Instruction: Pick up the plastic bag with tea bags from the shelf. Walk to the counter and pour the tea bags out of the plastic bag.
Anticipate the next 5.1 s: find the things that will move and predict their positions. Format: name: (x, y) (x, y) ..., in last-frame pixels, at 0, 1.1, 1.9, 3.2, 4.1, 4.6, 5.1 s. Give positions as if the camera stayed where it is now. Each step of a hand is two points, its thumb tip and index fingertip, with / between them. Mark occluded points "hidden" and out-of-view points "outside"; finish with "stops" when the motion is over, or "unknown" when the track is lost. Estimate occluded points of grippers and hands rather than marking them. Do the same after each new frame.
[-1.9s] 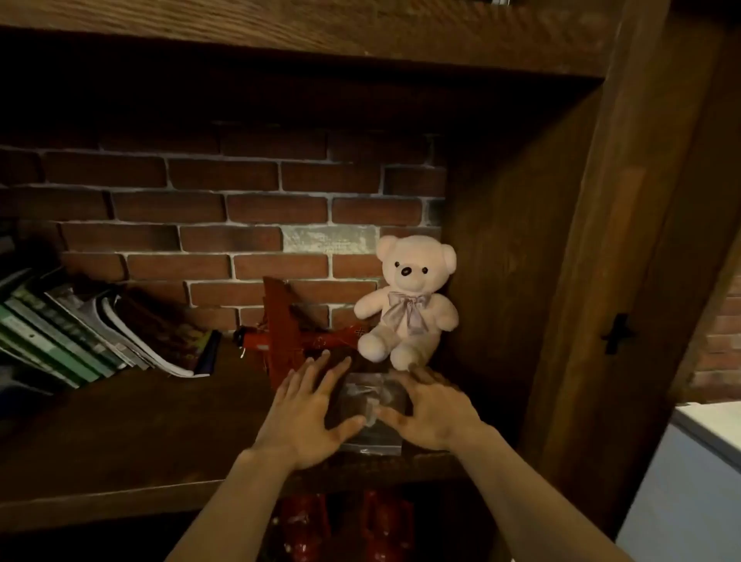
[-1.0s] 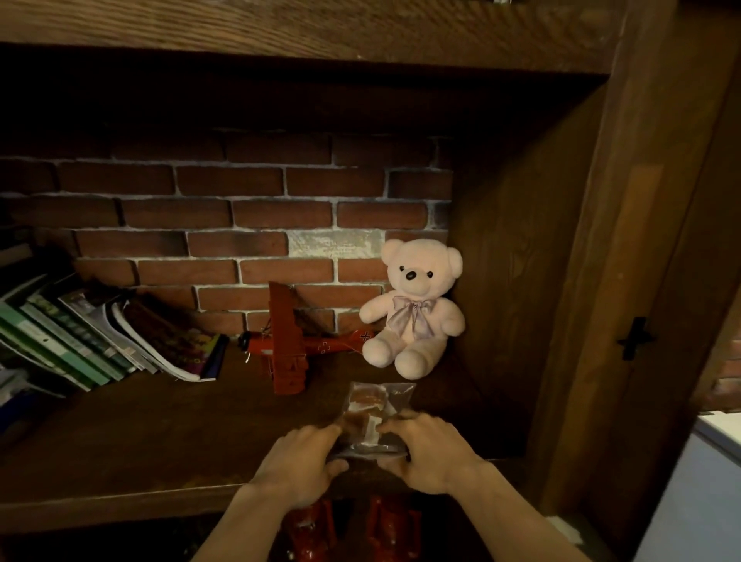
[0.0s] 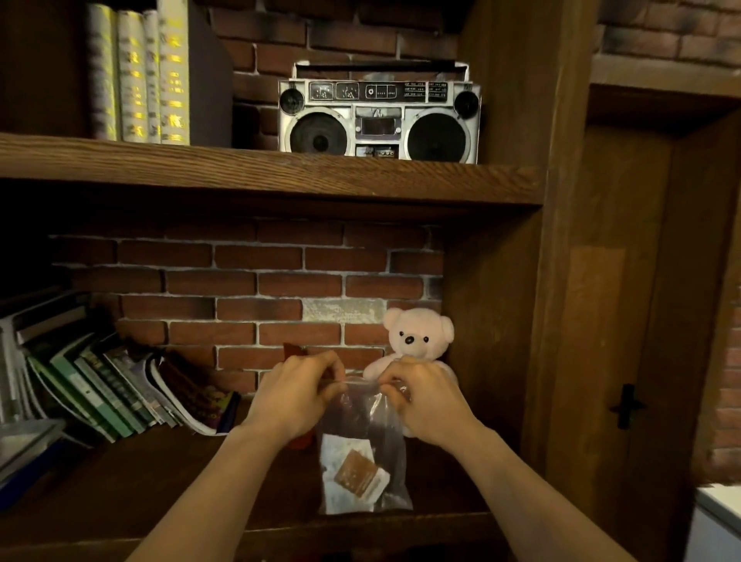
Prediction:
clear plastic zip bag: (364, 447) (390, 536) hidden hidden hidden hidden hidden
bunch of orange and white tea bags: (353, 475) outside hidden hidden hidden hidden hidden
left hand: (345, 381)/(343, 377) (370, 475)/(368, 472) unknown
right hand: (384, 385)/(378, 384) (422, 487)/(414, 485) unknown

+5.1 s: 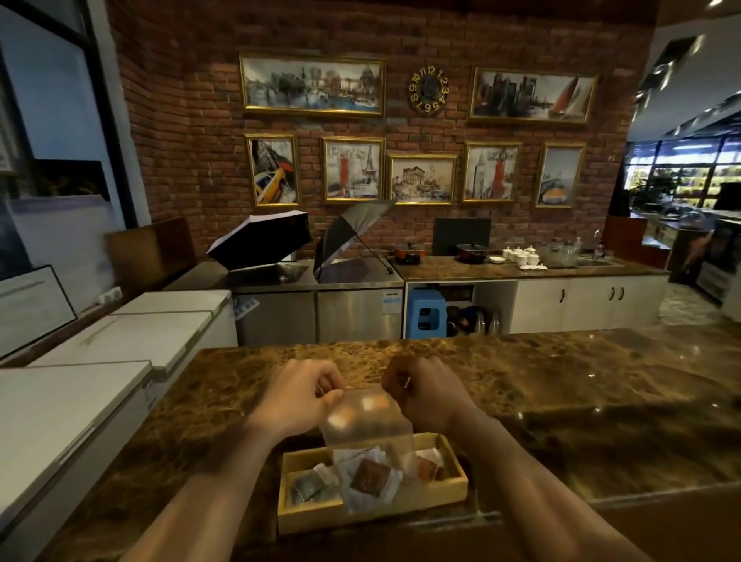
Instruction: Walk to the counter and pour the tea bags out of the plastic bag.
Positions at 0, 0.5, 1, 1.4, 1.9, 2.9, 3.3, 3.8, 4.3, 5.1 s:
clear plastic zip bag: (366, 446) (410, 389) (387, 359) (387, 363) (372, 364) (395, 317) (384, 340) (384, 399) (384, 411) (385, 419)
bunch of orange and white tea bags: (368, 477) (396, 426) (376, 394) (383, 401) (363, 399) (401, 348) (401, 363) (393, 409) (382, 427) (378, 447)
left hand: (346, 389)/(348, 386) (392, 351)/(396, 353) (379, 336)/(383, 339) (377, 340)/(379, 338) (344, 327)/(351, 338) (356, 294)/(361, 298) (338, 304)/(331, 314) (396, 378)/(394, 357) (381, 391)/(378, 384) (383, 377)/(374, 373)
right hand: (389, 385)/(381, 386) (421, 349)/(418, 351) (395, 326)/(405, 329) (380, 328)/(380, 333) (405, 331)/(399, 341) (415, 348)/(399, 343) (415, 351)/(409, 353) (405, 386)/(400, 376) (400, 398)/(394, 388) (401, 381)/(397, 379)

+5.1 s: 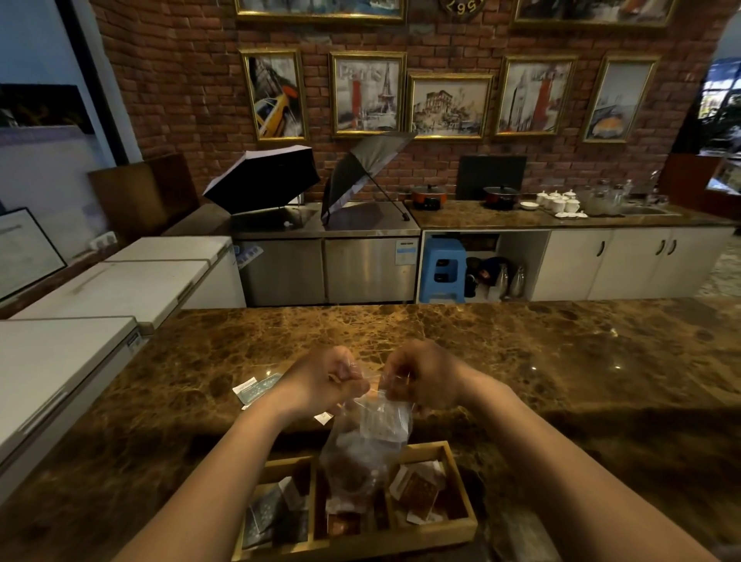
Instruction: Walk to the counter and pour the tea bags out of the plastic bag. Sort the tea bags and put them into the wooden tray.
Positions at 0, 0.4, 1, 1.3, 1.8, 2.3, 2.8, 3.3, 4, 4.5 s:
clear plastic zip bag: (365, 446) (385, 427) (434, 437) (440, 411) (452, 374) (511, 381) (567, 435) (574, 441) (583, 444) (583, 444)
bunch of orange and white tea bags: (365, 452) (373, 461) (414, 476) (409, 486) stops
left hand: (366, 384)/(355, 377) (387, 372)/(374, 365) (429, 378)/(420, 372) (438, 384)/(425, 352) (423, 402)/(418, 352) (485, 368)/(467, 343) (522, 372)/(498, 348) (465, 391)/(451, 370) (335, 467)/(341, 441) (337, 483)/(342, 468)
right hand: (391, 390)/(385, 388) (416, 379)/(409, 374) (453, 384)/(449, 380) (456, 372)/(449, 368) (493, 345)/(493, 340) (579, 372)/(581, 353) (625, 419)/(645, 434) (618, 416)/(621, 415) (414, 462)/(407, 441) (367, 472)/(358, 457)

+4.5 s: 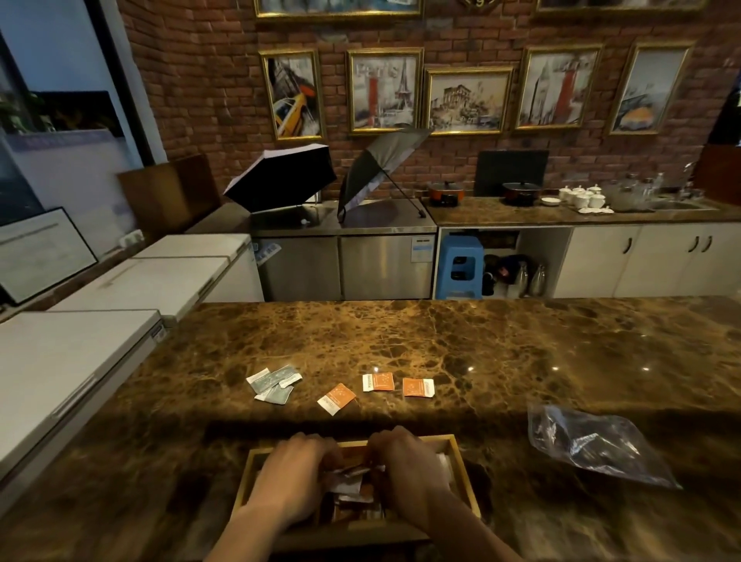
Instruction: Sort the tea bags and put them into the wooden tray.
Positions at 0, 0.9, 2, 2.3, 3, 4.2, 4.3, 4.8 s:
orange tea bag with white end: (337, 399) (337, 399) (337, 399) (337, 399) (340, 398) (336, 402) (331, 403) (351, 423)
orange tea bag with white end: (379, 381) (379, 381) (379, 381) (379, 381) (379, 381) (368, 380) (369, 380) (400, 381)
left hand: (341, 470)/(347, 456) (358, 483)/(359, 470) (359, 484)/(366, 445) (358, 474)/(367, 457) (348, 403)/(342, 389) (337, 397)/(330, 382) (330, 398)/(323, 387) (345, 414)/(341, 403)
right hand: (371, 461)/(363, 447) (440, 467)/(434, 462) (423, 479)/(420, 463) (433, 439)/(425, 429) (423, 400)/(425, 384) (369, 387)/(372, 383) (371, 382)/(372, 379) (404, 391)/(404, 361)

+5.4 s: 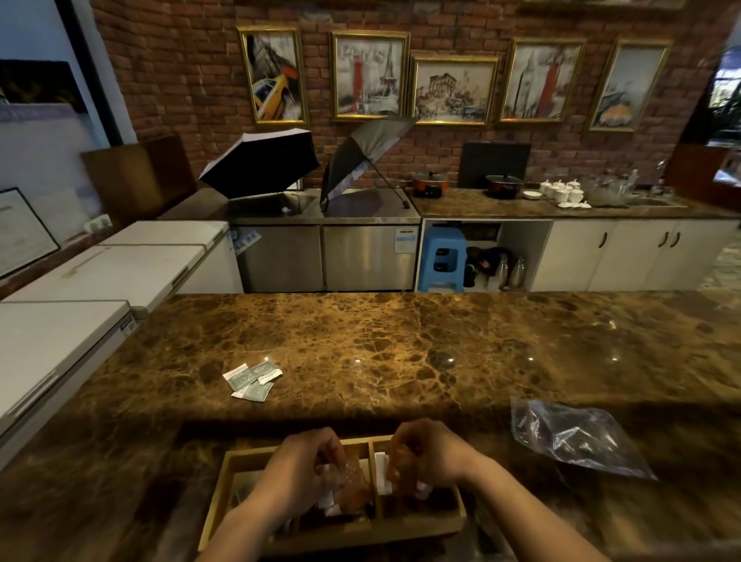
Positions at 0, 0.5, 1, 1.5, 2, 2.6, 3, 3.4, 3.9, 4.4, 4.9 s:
orange tea bag with white end: (401, 469) (398, 489) (397, 484) hidden hidden hidden hidden hidden hidden hidden hidden
gray-green tea bag with white end: (239, 378) (239, 378) (239, 378) (239, 378) (243, 373) (212, 388) (197, 386) (180, 391) (196, 400) (178, 400) (214, 390)
pair of gray-green tea bags: (261, 380) (261, 380) (261, 380) (261, 380) (258, 378) (271, 383) (266, 374) (258, 371) (259, 375) (258, 394) (279, 395)
left hand: (346, 475)/(346, 463) (355, 488)/(361, 467) (350, 475)/(355, 453) (245, 396)/(249, 384) (222, 408)/(240, 382) (214, 398)/(207, 381) (193, 396)/(196, 375) (179, 405)/(178, 375) (192, 405)/(190, 380) (177, 406)/(177, 385) (214, 393)/(213, 374)
right hand: (396, 455)/(389, 450) (396, 466)/(387, 452) (385, 455)/(382, 454) (309, 397)/(306, 392) (242, 390)/(246, 389) (264, 398)/(266, 390) (250, 376)/(263, 372) (258, 381)/(254, 377) (253, 378)/(262, 377) (255, 392)/(261, 388) (282, 397)/(277, 390)

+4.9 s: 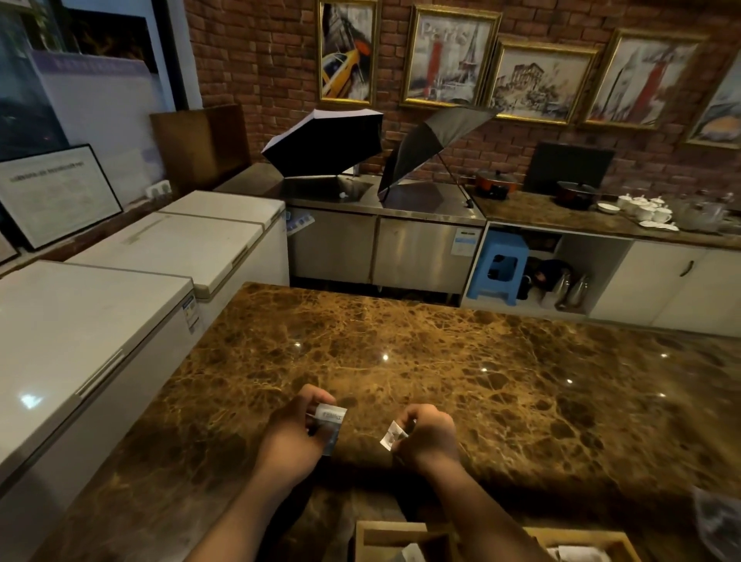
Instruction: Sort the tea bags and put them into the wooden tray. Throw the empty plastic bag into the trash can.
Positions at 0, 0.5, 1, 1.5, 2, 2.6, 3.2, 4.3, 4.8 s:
clear plastic zip bag: (720, 526) (720, 526) (720, 526) (720, 526) (720, 526) (668, 512) (672, 526) (655, 413) (646, 284)
gray-green tea bag with white end: (329, 425) (379, 441) outside outside hidden hidden hidden hidden hidden
pair of gray-green tea bags: (395, 436) (447, 459) (459, 532) outside outside hidden hidden hidden hidden
left hand: (328, 428)/(333, 407) (378, 440)/(388, 408) (400, 559)/(418, 533) (383, 533)/(399, 513) (446, 491)/(448, 456) outside/(680, 457) outside outside outside
right hand: (399, 440)/(399, 434) (449, 440)/(445, 418) (470, 524)/(453, 484) outside/(408, 512) (515, 506)/(507, 487) outside outside outside outside

